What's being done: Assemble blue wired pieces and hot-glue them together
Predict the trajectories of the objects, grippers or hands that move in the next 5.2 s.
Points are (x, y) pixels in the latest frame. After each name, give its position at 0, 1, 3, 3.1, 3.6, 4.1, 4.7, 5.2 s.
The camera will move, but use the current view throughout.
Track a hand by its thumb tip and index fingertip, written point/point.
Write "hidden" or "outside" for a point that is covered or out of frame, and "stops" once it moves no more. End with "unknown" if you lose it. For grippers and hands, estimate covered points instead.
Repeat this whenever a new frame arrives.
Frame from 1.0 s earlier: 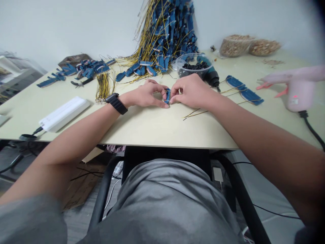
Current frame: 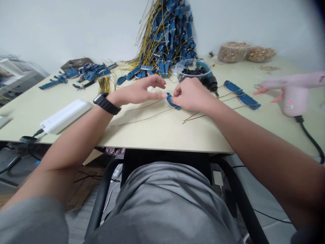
blue wired piece: (173, 102) (155, 103) (147, 99) (147, 99) (148, 98) (150, 98) stops
pink hot glue gun: (293, 89) (293, 89) (203, 67) (201, 66) (189, 80) (190, 82) stops
left hand: (169, 102)/(166, 90) (150, 112)/(169, 105) (129, 94)/(156, 99) (129, 95)/(156, 99) (134, 96)/(155, 99) (134, 92)/(154, 97) (137, 90)/(153, 94) (136, 93)/(154, 95)
right hand: (167, 101)/(172, 102) (155, 100)/(155, 104) unknown

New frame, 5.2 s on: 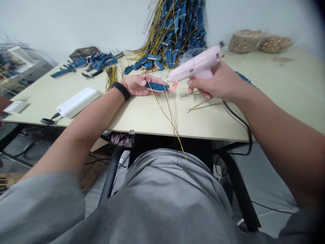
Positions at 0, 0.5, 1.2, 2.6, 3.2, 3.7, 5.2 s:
right hand: (187, 85)/(188, 84) (185, 89)/(187, 86) (182, 90)/(186, 88) (183, 91)/(194, 90) (183, 91)/(193, 89) stops

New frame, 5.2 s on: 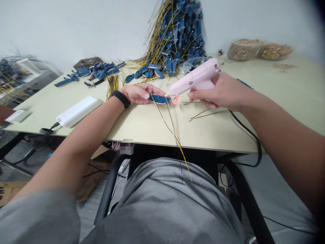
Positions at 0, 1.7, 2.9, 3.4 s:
pink hot glue gun: (200, 78) (184, 75) stops
left hand: (147, 96)/(164, 99) (149, 100)/(160, 93) (148, 101)/(160, 95) (151, 102)/(164, 101)
right hand: (184, 99)/(192, 99) (172, 97)/(179, 98) (169, 99)/(180, 98) (173, 99)/(184, 98)

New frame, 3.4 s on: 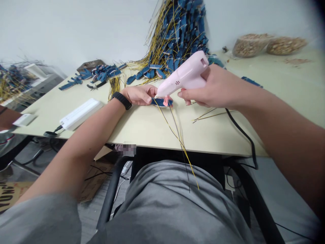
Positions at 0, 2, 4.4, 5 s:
pink hot glue gun: (188, 75) (187, 76) outside outside
left hand: (152, 103)/(166, 102) (151, 104)/(164, 98) (151, 108)/(170, 102) (150, 109)/(169, 103)
right hand: (175, 99)/(187, 99) (176, 99)/(185, 98) (316, 74)/(317, 75) (303, 98)/(309, 97)

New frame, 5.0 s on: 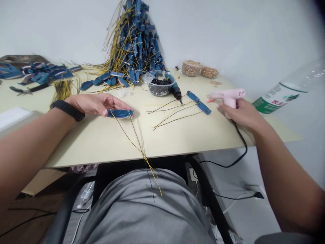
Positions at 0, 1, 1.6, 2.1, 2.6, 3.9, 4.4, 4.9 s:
blue wired piece: (120, 113) (119, 115) (119, 114) (120, 114) (120, 115) (128, 116) stops
pink hot glue gun: (229, 97) (223, 104) stops
blue wired piece: (193, 96) (193, 96) (194, 95) (212, 76) (239, 48) outside outside outside
right hand: (220, 107)/(222, 107) (198, 91)/(197, 91) (197, 94)/(197, 93) unknown

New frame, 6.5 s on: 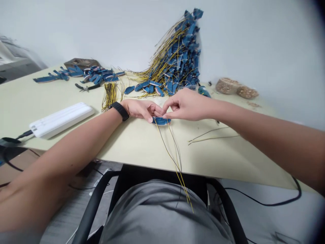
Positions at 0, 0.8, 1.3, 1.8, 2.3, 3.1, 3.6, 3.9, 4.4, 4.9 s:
blue wired piece: (161, 121) (167, 115) (227, 121) (256, 143) (269, 149) (267, 149) (259, 142) (255, 138) (234, 115) (225, 100)
blue wired piece: (243, 131) (243, 131) (243, 131) (244, 134) (245, 136) (236, 132) (226, 122) (237, 122) stops
left hand: (150, 127)/(163, 121) (156, 110)/(167, 111) (207, 103)/(203, 103) (242, 130)/(233, 117) (252, 138)/(237, 120) (239, 138)/(231, 122) (227, 129)/(226, 115) (249, 109)/(241, 108) (228, 82)/(215, 93) unknown
right hand: (164, 118)/(162, 119) (169, 114)/(170, 115) (233, 121)/(234, 123) (258, 142)/(266, 146) (273, 149)/(281, 153) (274, 150)/(282, 155) (262, 142)/(268, 146) (260, 138)/(267, 140) (239, 114)/(247, 116) (225, 101)/(237, 100)

